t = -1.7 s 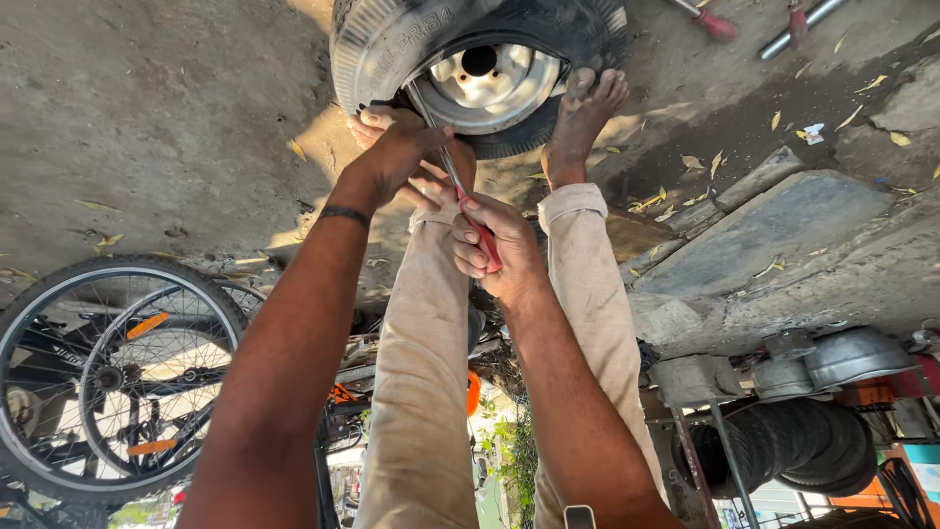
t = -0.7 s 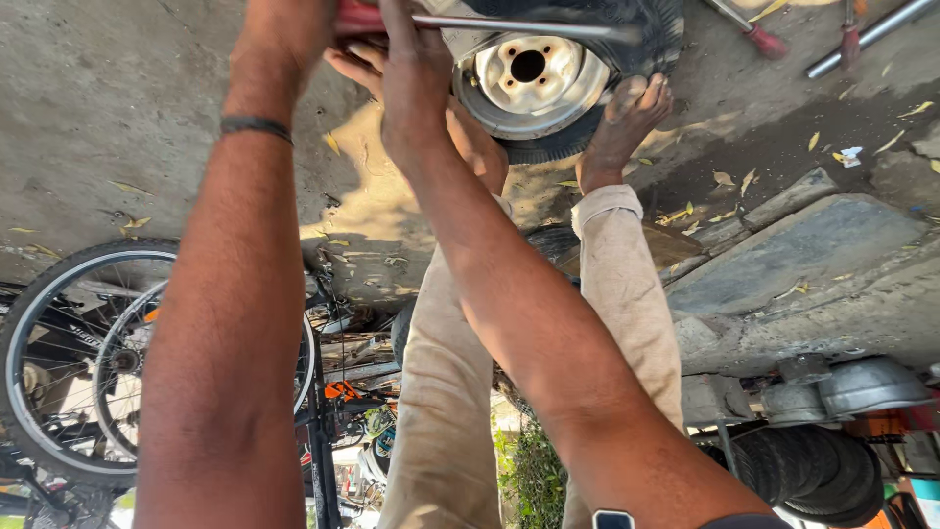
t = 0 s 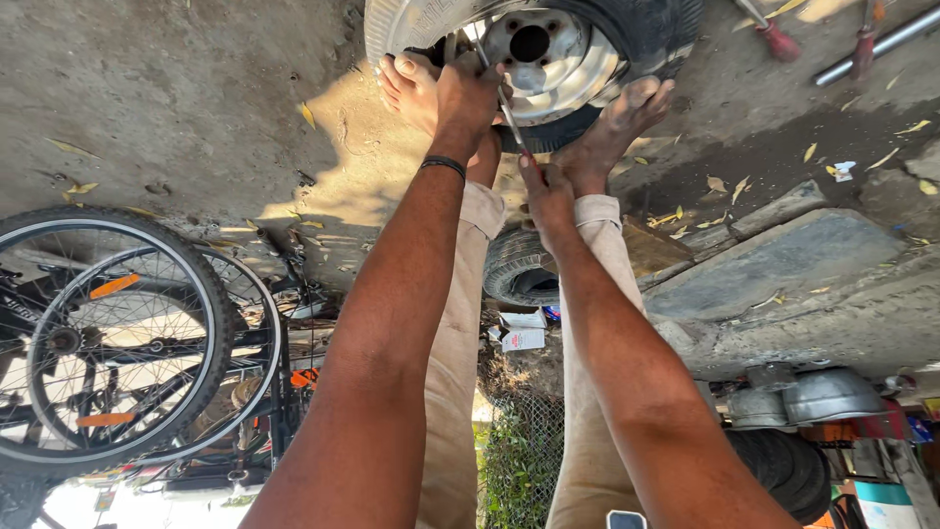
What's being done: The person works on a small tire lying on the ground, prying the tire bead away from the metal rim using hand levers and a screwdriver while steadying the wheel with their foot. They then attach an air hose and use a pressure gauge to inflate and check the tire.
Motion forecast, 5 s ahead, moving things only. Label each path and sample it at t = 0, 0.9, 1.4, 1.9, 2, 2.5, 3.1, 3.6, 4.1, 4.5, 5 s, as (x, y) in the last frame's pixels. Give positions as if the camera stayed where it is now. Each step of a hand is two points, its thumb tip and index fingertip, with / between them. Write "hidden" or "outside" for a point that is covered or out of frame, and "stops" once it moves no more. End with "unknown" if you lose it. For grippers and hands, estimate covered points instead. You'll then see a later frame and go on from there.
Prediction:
long red-handled screwdriver: (511, 123) (531, 113) (541, 107) (546, 114) (538, 103) (532, 108) (532, 107) (519, 143) (506, 181) (456, 167) (418, 42)
left hand: (503, 64)/(504, 75) (388, 35)/(365, 30) (402, 39)/(403, 41) (417, 60)/(405, 58) (417, 52)/(402, 48) (418, 43)/(396, 38) (418, 75)/(423, 76) (539, 86)/(493, 71) (510, 111)/(498, 121) (467, 114)/(469, 129) (375, 74)/(367, 42)
right hand: (526, 167)/(526, 183) (554, 122)/(534, 120) (547, 147)/(551, 160) (549, 140)/(552, 166) (548, 140)/(551, 167) (542, 140)/(547, 167) (537, 130)/(543, 163) (543, 151)/(540, 162) (522, 186)/(507, 210) (474, 178)/(451, 181) (368, 43)/(338, 49)

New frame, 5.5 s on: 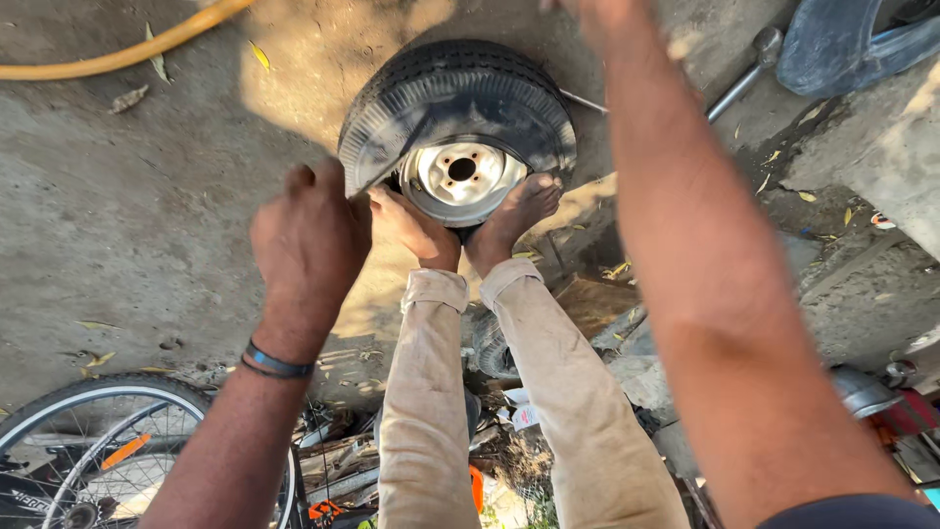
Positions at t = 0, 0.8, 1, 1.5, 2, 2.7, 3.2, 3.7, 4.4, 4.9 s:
long red-handled screwdriver: (367, 187) (390, 170) (379, 165) (375, 138) (461, 114) (451, 225) (440, 226) (441, 221) (447, 259) (422, 194)
left hand: (367, 206)/(339, 197) (353, 172)/(347, 161) (348, 158)/(338, 150) (347, 120)/(317, 72) (407, 130)/(377, 125) (454, 212)/(450, 199) (434, 180)/(425, 185) (432, 177)/(423, 186) (438, 199)/(424, 199) (424, 179)/(403, 182)
right hand: (461, 12)/(454, 36) (393, 202)/(395, 213) (412, 175)/(411, 190) (454, 147)/(450, 174) (501, 84)/(516, 132) (448, 297)/(455, 296) (451, 261)/(449, 275) (453, 244)/(443, 256) (478, 271)/(456, 289) (401, 191)/(388, 199)

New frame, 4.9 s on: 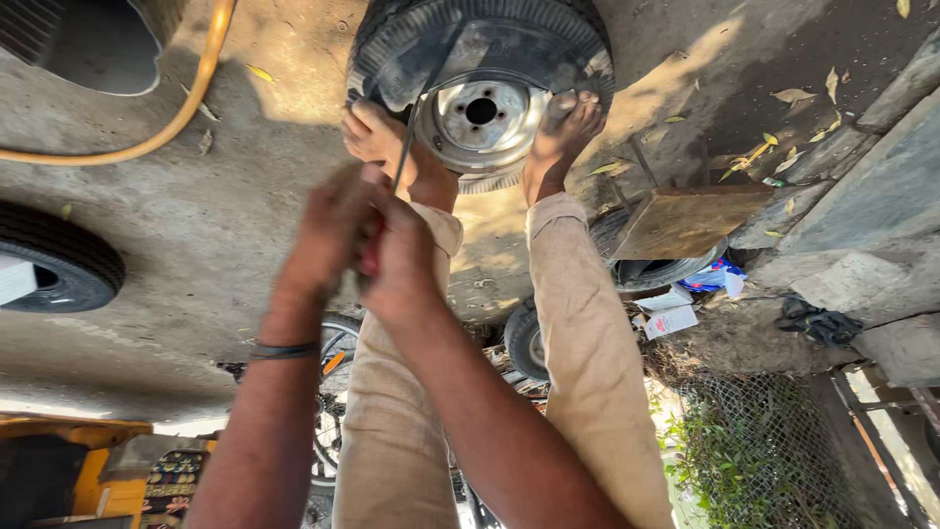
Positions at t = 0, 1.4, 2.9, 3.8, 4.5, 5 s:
long red-handled screwdriver: (397, 176) (484, 163) (450, 190) (461, 29) (668, 317) (759, 412)
left hand: (377, 172)/(380, 168) (480, 96)/(480, 106) (476, 166)/(452, 185) unknown
right hand: (380, 177)/(366, 191) (491, 199)/(493, 222) (458, 220)/(440, 218) outside (635, 333)/(633, 337) (711, 441)/(709, 431)

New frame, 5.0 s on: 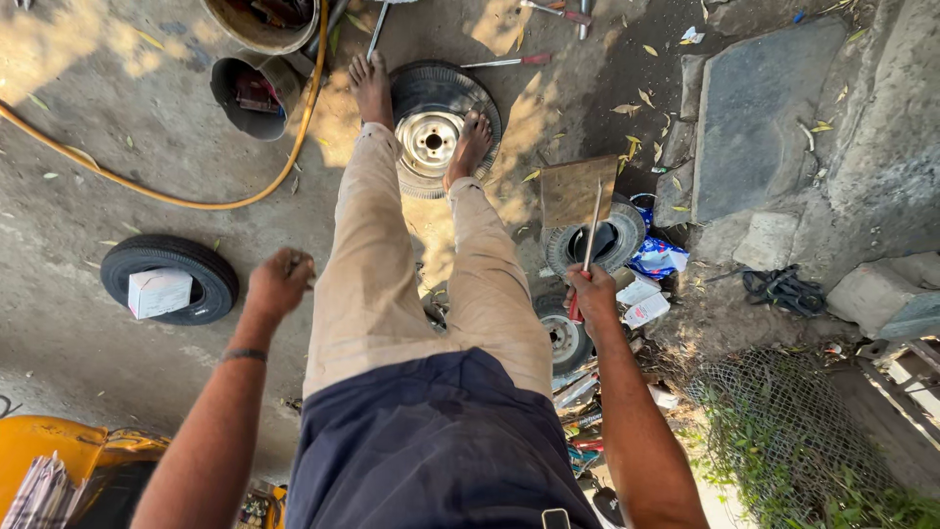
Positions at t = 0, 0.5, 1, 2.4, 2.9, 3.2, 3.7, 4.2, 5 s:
long red-handled screwdriver: (589, 250) (555, 262) (626, 254) (633, 281) (623, 222) (561, 193) (543, 141) (567, 124) (528, 128)
left hand: (309, 262)/(307, 261) (225, 213)/(225, 216) (287, 246)/(283, 242) (295, 256)/(289, 248) (261, 312)/(259, 307) (254, 334)/(256, 328) (327, 363)/(329, 360) (312, 327)/(311, 320) (343, 344)/(344, 341)
right hand: (569, 274)/(569, 271) (541, 285)/(546, 279) (606, 284)/(607, 278) (618, 299)/(621, 303) (611, 254)/(613, 257) (554, 229)/(560, 224) (562, 182)/(573, 177) (572, 167)/(580, 161) (545, 173)/(552, 157)

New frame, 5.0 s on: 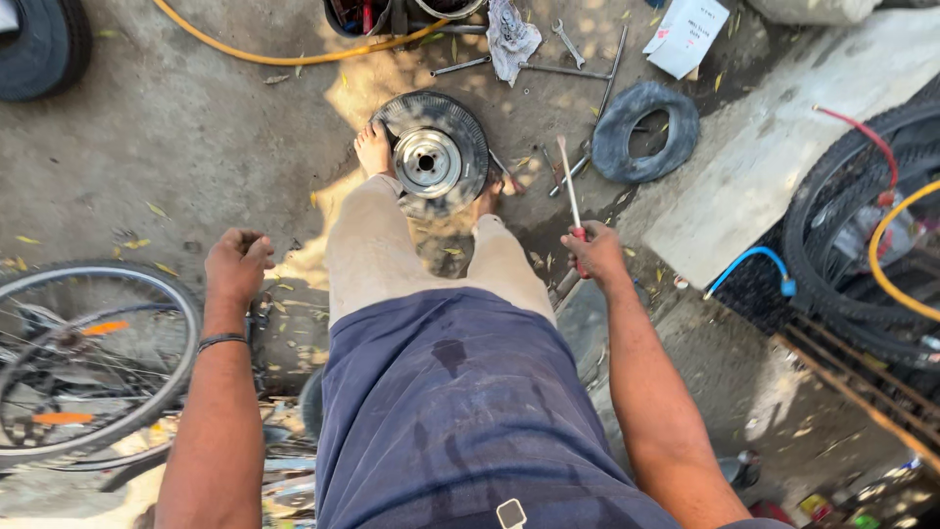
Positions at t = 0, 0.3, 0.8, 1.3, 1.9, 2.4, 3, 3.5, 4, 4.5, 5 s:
long red-handled screwdriver: (573, 203) (546, 211) (457, 204) (430, 179) (459, 173) (445, 150) (491, 165) (497, 203) (494, 218) (520, 207) (487, 159)
left hand: (263, 237)/(261, 237) (378, 251)/(371, 241) (467, 281)/(464, 278) (484, 274)/(482, 277) (486, 261)/(487, 263) (432, 206)/(406, 188) (405, 168)/(388, 149) (402, 166)/(385, 142) (413, 171)/(407, 168) (409, 181)/(409, 173) (385, 178)/(377, 170)
right hand: (562, 237)/(567, 232) (554, 237)/(556, 243) (459, 229)/(464, 233) (426, 187)/(432, 192) (472, 196)/(474, 184) (462, 174)/(464, 163) (500, 187)/(503, 179) (509, 230)/(517, 223) (501, 250)/(510, 245) (524, 244)/(532, 234) (462, 173)/(464, 167)

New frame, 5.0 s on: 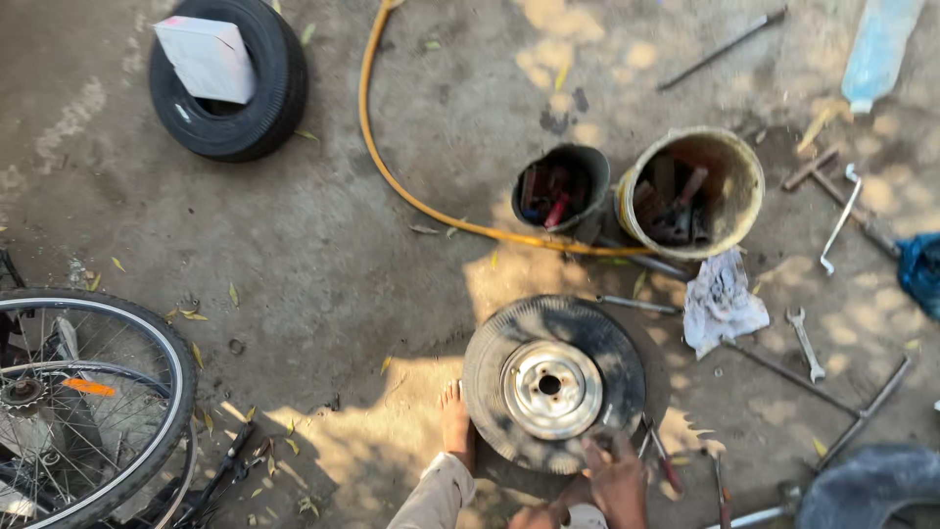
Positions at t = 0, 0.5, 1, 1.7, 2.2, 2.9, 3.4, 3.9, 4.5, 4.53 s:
yellow air hose: (411, 198) (405, 193) (455, 245) (417, 186) (422, 193) (423, 201) (421, 241) (443, 287) (434, 404) (439, 406)
left hand: (483, 397)/(477, 381) (488, 388)/(478, 365) (589, 421)/(582, 382) (612, 422)/(593, 415) (620, 442)/(600, 430) (613, 446)/(597, 434) (600, 466)/(579, 440) (590, 523)/(571, 498) outside outside
right hand: (589, 440)/(595, 431) (598, 228)/(604, 232) (684, 354)/(669, 361) (625, 386)/(612, 380) (623, 401)/(623, 383) (626, 400)/(607, 410) (694, 439)/(671, 443) (724, 500)/(704, 494) outside outside

